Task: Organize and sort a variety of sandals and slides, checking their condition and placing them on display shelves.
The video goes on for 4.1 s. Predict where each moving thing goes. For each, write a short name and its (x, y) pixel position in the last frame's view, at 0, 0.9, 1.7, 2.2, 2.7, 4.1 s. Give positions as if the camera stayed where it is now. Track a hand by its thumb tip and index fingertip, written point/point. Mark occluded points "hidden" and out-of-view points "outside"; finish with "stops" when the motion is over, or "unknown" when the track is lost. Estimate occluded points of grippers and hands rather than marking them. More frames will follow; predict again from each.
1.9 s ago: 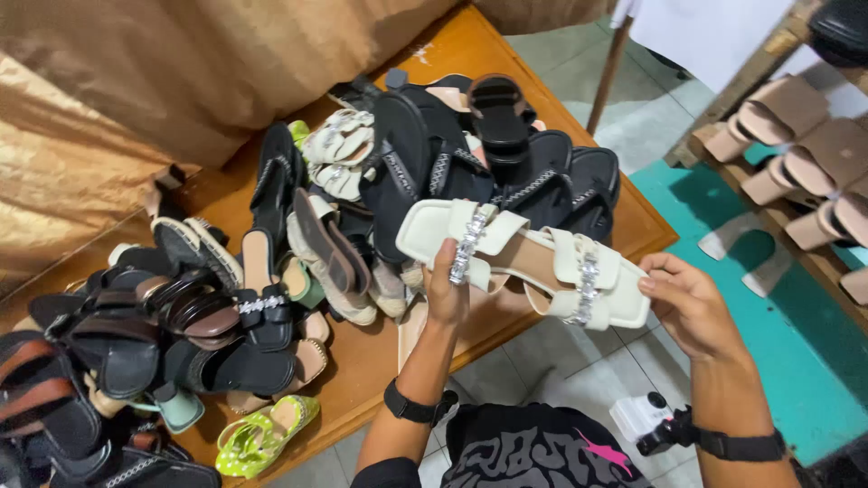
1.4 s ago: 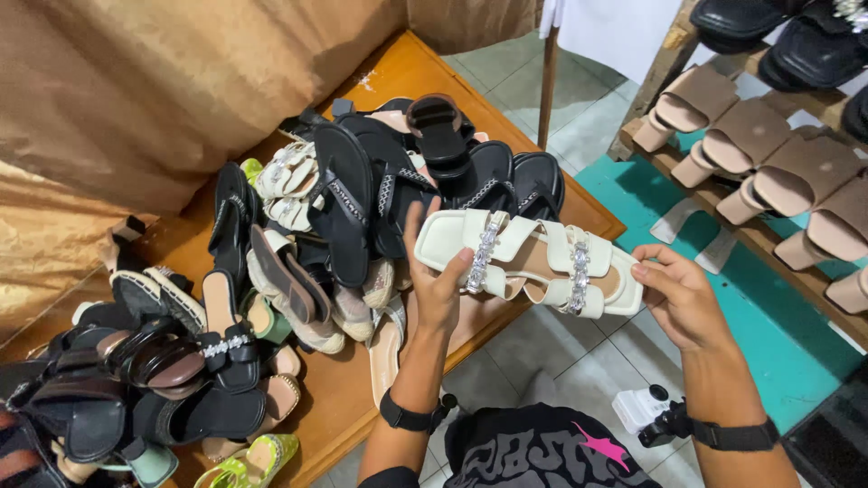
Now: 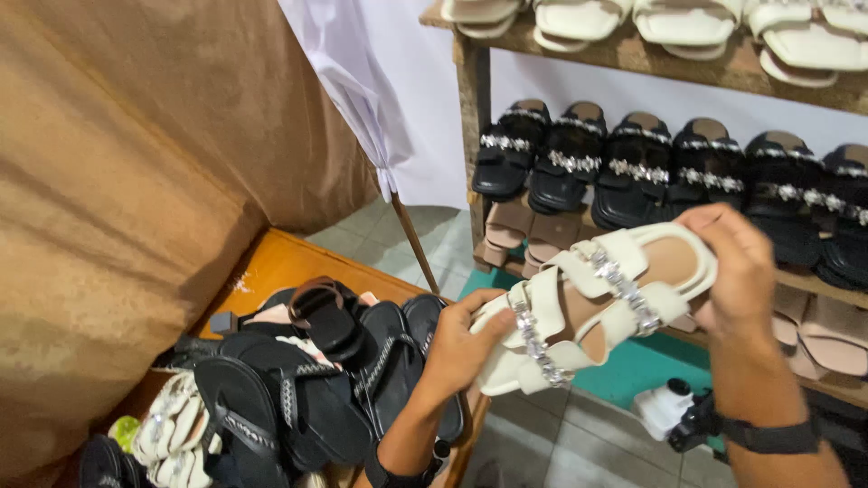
pair of cream rhinestone slides: (594, 306) outside outside outside outside hidden
left hand: (512, 316)/(514, 303) outside outside outside outside (298, 375)/(284, 361)
right hand: (704, 221)/(688, 224) (625, 84)/(653, 17) outside outside outside (495, 280)/(497, 284)

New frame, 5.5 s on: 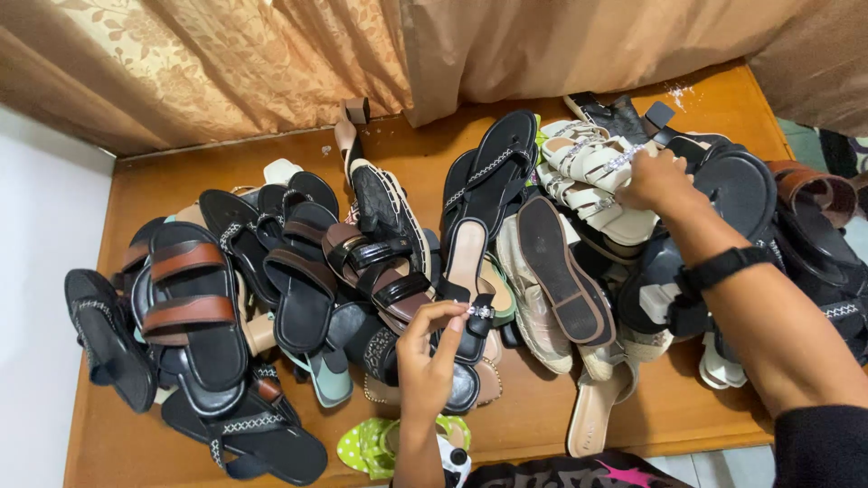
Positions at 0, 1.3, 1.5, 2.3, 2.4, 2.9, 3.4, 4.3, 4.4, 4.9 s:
cream rhinestone slide: (597, 160) (561, 334) (627, 373) outside outside outside outside outside outside outside
cream rhinestone slide: (613, 168) (622, 348) (701, 389) outside outside outside outside outside outside outside
left hand: (459, 321)/(463, 310) (504, 318)/(494, 260) (523, 332)/(537, 277) (648, 398)/(709, 336) (666, 400)/(759, 349) (779, 456)/(831, 362) (857, 487)/(850, 387) outside/(847, 338) outside/(860, 342) outside
right hand: (617, 196)/(634, 159) (621, 371)/(625, 329) (665, 403)/(685, 367) outside outside outside outside outside outside outside

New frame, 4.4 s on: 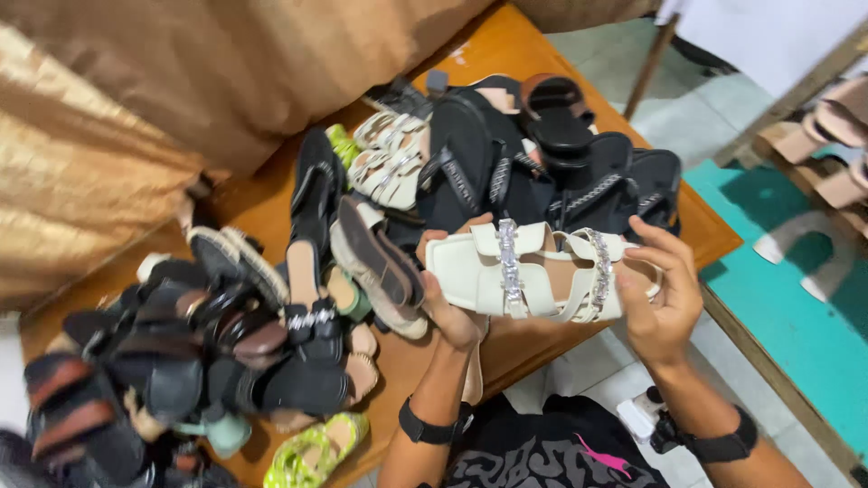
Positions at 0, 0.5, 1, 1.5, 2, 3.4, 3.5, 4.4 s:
cream rhinestone slide: (526, 272) (690, 281) outside hidden hidden hidden hidden hidden
cream rhinestone slide: (586, 278) (771, 291) outside hidden hidden hidden hidden hidden
left hand: (430, 272)/(442, 232) (601, 254)/(612, 222) outside outside unknown
right hand: (614, 273)/(626, 251) (851, 288)/outside outside outside unknown

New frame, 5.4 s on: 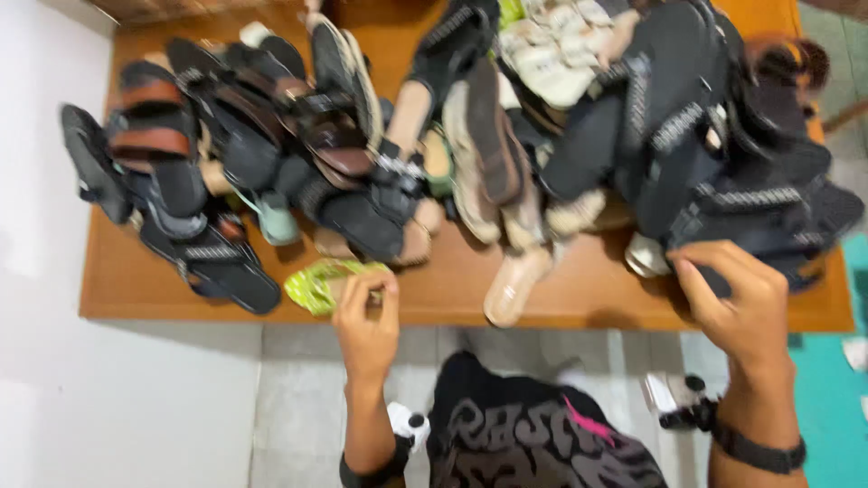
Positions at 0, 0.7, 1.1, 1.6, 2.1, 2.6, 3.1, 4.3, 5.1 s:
pair of cream rhinestone slides: (549, 57) (549, 57) (548, 51) (558, 52) (562, 6) (407, 89) (379, 148) (549, 289) (668, 373)
left hand: (391, 284)/(390, 282) (295, 154)/(294, 148) (307, 108)/(307, 103) (306, 91)/(307, 86) (305, 97)/(308, 94) (287, 93)/(311, 51) (267, 103)/(332, 76) (476, 284)/(493, 233) (637, 289)/(698, 299)
right hand: (684, 271)/(680, 266) (546, 94)/(547, 92) (534, 77)/(540, 48) (541, 82)/(560, 32) (542, 32)/(557, 14) (411, 98)/(395, 44) (371, 187)/(380, 122) (606, 399)/(657, 337) outside/(810, 455)

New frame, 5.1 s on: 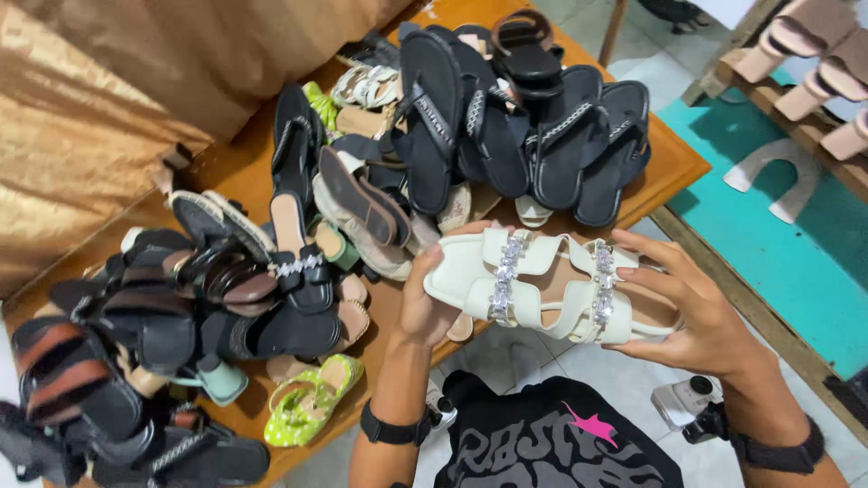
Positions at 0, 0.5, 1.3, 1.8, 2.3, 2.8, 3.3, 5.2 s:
pair of cream rhinestone slides: (549, 287) (607, 226) outside hidden hidden hidden hidden hidden
left hand: (435, 246)/(491, 224) (502, 242)/(523, 195) outside outside unknown
right hand: (612, 347)/(620, 270) (677, 267)/(698, 221) outside unknown

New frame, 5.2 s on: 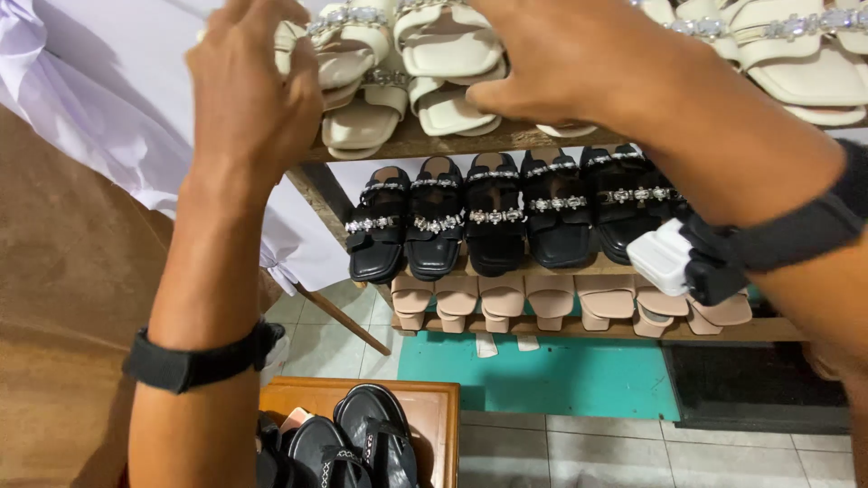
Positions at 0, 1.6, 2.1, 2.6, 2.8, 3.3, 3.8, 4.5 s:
left hand: (300, 43)/(300, 21) (264, 59)/(243, 35) (161, 268)/(141, 246) outside outside unknown
right hand: (473, 93)/(470, 9) (533, 98)/(541, 15) unknown

